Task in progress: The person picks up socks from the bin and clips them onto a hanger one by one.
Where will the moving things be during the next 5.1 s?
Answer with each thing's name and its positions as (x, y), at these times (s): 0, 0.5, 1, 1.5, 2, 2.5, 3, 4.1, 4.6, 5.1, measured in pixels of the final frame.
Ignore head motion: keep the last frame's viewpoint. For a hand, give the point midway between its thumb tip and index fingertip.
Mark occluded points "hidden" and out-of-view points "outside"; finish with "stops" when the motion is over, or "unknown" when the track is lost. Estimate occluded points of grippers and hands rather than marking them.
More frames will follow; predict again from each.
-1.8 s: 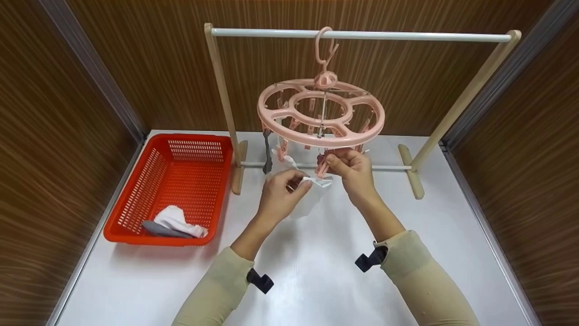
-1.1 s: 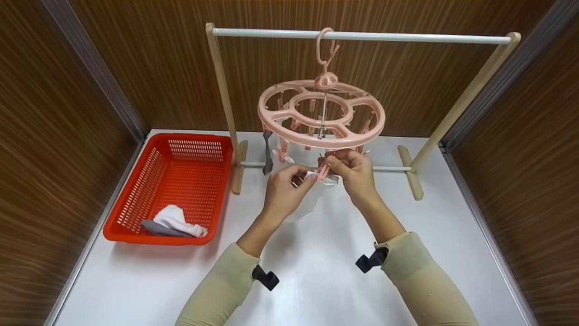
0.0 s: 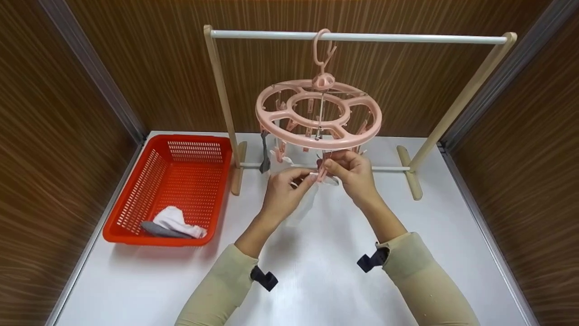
left hand: (322, 172) (317, 171) (316, 150) (309, 140) (305, 142) (303, 142) (302, 143) (324, 148) (315, 144) (308, 145)
right hand: (330, 159) (327, 158) (326, 159) (324, 162) (340, 159) (360, 139) (352, 145) (333, 147) (334, 154) (329, 167)

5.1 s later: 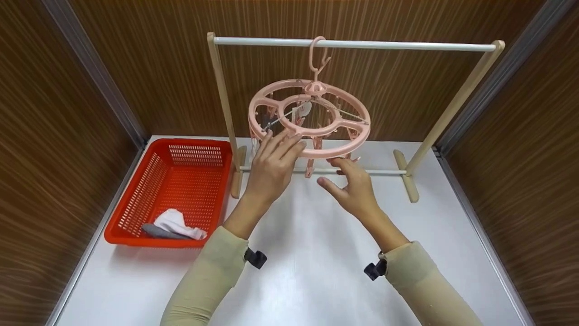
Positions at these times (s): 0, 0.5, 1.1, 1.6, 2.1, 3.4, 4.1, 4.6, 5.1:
white sock: (177, 224) (177, 224) (177, 224) (177, 224) (177, 224) (177, 224) (178, 218) (182, 215) (210, 208)
left hand: (306, 147) (305, 149) (304, 150) (303, 150) (303, 150) (201, 205) (204, 228) (203, 222) (210, 199)
right hand: (326, 168) (312, 167) (315, 166) (315, 165) (317, 165) (325, 166) stops

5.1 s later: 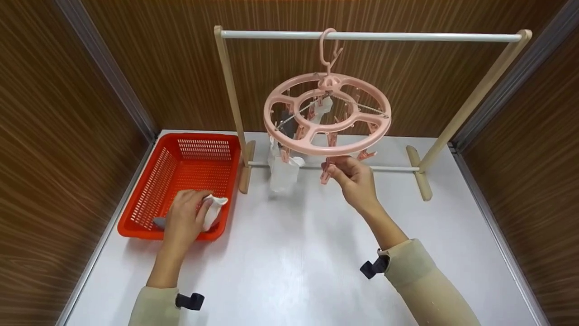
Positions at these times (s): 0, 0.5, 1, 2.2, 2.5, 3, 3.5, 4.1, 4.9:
white sock: (212, 212) (232, 204) (269, 203) (309, 196) (307, 199) (308, 200) (308, 198) stops
left hand: (218, 195) (238, 182) (274, 182) (317, 178) (317, 178) (319, 173) (320, 174) (316, 175) (308, 172)

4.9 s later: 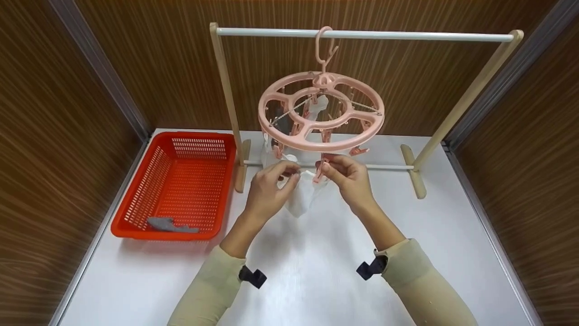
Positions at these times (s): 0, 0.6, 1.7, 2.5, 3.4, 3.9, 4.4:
white sock: (301, 194) (286, 178) stops
left hand: (304, 170) (323, 152) (311, 149) (313, 153) (322, 154) (316, 151) (314, 151)
right hand: (326, 160) (325, 163) (347, 162) (343, 147) (327, 156) (339, 165) (318, 164)

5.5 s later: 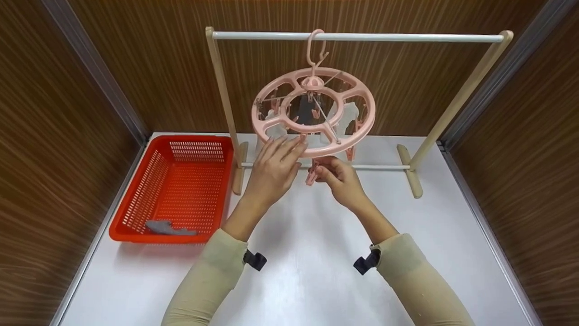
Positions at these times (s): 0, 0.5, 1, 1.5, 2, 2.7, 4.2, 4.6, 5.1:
gray sock: (167, 228) (167, 228) (167, 228) (167, 228) (167, 228) (184, 227) (189, 186) (209, 177) (216, 205)
left hand: (309, 151) (308, 153) (282, 162) (210, 179) (193, 212) (182, 222) (181, 177) (183, 167) (195, 191)

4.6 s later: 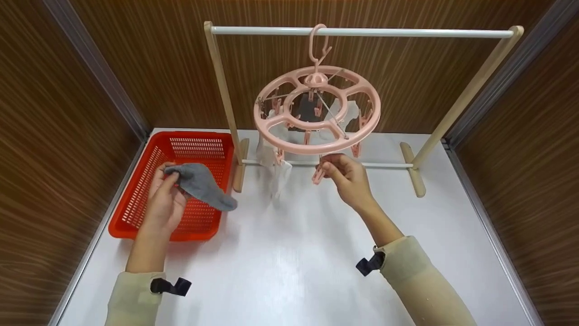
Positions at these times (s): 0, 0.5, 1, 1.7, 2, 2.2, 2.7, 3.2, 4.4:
gray sock: (202, 185) (212, 209) (224, 219) (223, 207) (227, 197) (236, 198) (264, 208) (281, 200) (301, 199)
left hand: (182, 165) (195, 188) (242, 219) (232, 202) (236, 192) (247, 191) (278, 192) (290, 182) (311, 178)

